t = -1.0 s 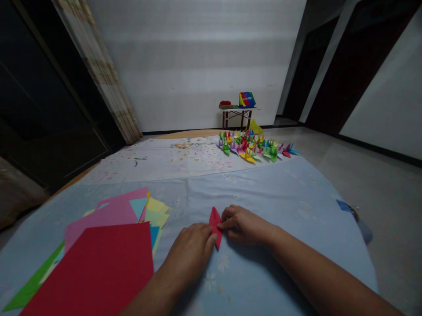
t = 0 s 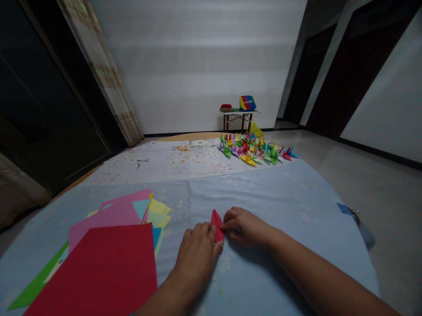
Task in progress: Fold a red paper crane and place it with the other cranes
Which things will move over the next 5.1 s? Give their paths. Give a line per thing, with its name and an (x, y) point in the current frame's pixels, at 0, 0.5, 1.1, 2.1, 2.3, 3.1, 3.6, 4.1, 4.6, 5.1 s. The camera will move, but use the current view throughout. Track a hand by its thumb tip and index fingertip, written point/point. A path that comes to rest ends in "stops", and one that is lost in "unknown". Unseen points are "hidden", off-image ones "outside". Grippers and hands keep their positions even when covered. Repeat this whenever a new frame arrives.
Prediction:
red paper crane: (217, 228) (214, 226) (209, 213) (216, 230) stops
left hand: (220, 241)/(219, 234) (220, 232)/(217, 229) (211, 215)/(214, 214) (213, 228)/(212, 223) (213, 228)/(212, 227) (211, 229)/(209, 224) (211, 231)/(209, 221) (213, 230)/(212, 226) (210, 234)/(214, 234) (208, 234)/(213, 235)
right hand: (230, 232)/(222, 234) (223, 230)/(216, 223) (223, 216)/(220, 201) (222, 222)/(218, 217) (220, 222)/(218, 222) (220, 226)/(218, 221) (219, 229)/(217, 223) (222, 230)/(216, 228) stops

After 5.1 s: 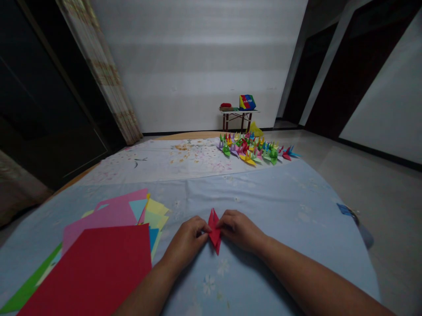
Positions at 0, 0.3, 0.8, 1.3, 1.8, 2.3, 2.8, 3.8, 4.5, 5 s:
left hand: (206, 235)/(211, 236) (209, 236)/(214, 237) (208, 239)/(215, 241) (212, 242)/(218, 242) (211, 250)/(219, 237) (215, 252)/(219, 238) (214, 250)/(219, 240) (213, 233)/(212, 232) (220, 224)/(222, 225) (219, 222)/(223, 229)
right hand: (222, 232)/(216, 231) (221, 231)/(215, 232) (225, 235)/(216, 236) (228, 237)/(217, 235) (228, 239)/(218, 237) (229, 236)/(220, 236) (228, 235)/(224, 239) (221, 233)/(220, 223) (225, 213)/(222, 213) (225, 216)/(222, 216)

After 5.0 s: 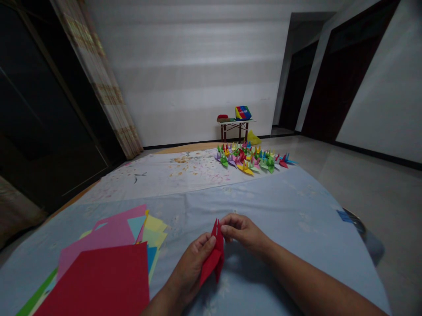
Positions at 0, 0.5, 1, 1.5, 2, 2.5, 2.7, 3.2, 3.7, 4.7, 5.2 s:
red paper crane: (214, 252) (214, 259) (214, 262) (214, 261) (215, 263) (214, 262) stops
left hand: (217, 237)/(221, 245) (220, 241)/(221, 243) (221, 243)/(223, 245) (221, 242)/(222, 241) (223, 244)/(224, 242) (221, 240)/(223, 242) (221, 239)/(222, 241) (219, 238)/(221, 237) (217, 237)/(219, 239) stops
right hand: (223, 230)/(220, 230) (219, 236)/(218, 230) (221, 238)/(216, 227) (222, 237)/(218, 229) (226, 237)/(223, 235) (225, 238)/(225, 240) (225, 239)/(224, 239) (224, 241)/(220, 239) (221, 242)/(216, 239) (223, 233)/(222, 238) (222, 239)/(221, 239)

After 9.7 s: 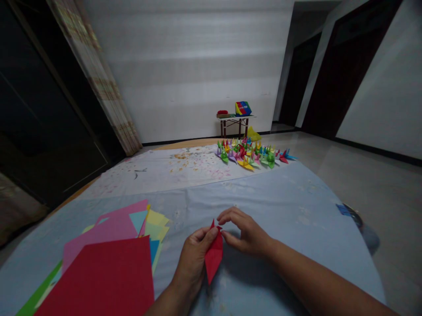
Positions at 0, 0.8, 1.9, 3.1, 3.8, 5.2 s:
red paper crane: (214, 252) (215, 255) (218, 260) (215, 254) stops
left hand: (219, 230)/(221, 231) (221, 232)/(222, 235) (225, 236)/(225, 239) (220, 232)/(222, 234) (219, 231)/(220, 233) (218, 230)/(220, 231)

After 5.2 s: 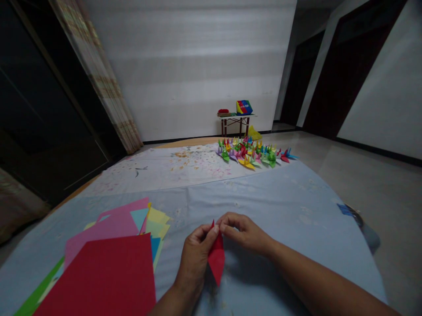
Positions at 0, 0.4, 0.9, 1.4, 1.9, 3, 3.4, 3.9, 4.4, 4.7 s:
red paper crane: (216, 253) (217, 253) (216, 249) (217, 244) stops
right hand: (221, 228)/(221, 233) (221, 228)/(221, 233) (220, 227)/(219, 232) (223, 222)/(221, 227) (225, 225)/(222, 226) (222, 224)/(222, 228) (222, 220)/(223, 231) (222, 221)/(223, 230) (222, 222)/(222, 229) (225, 215)/(222, 226)

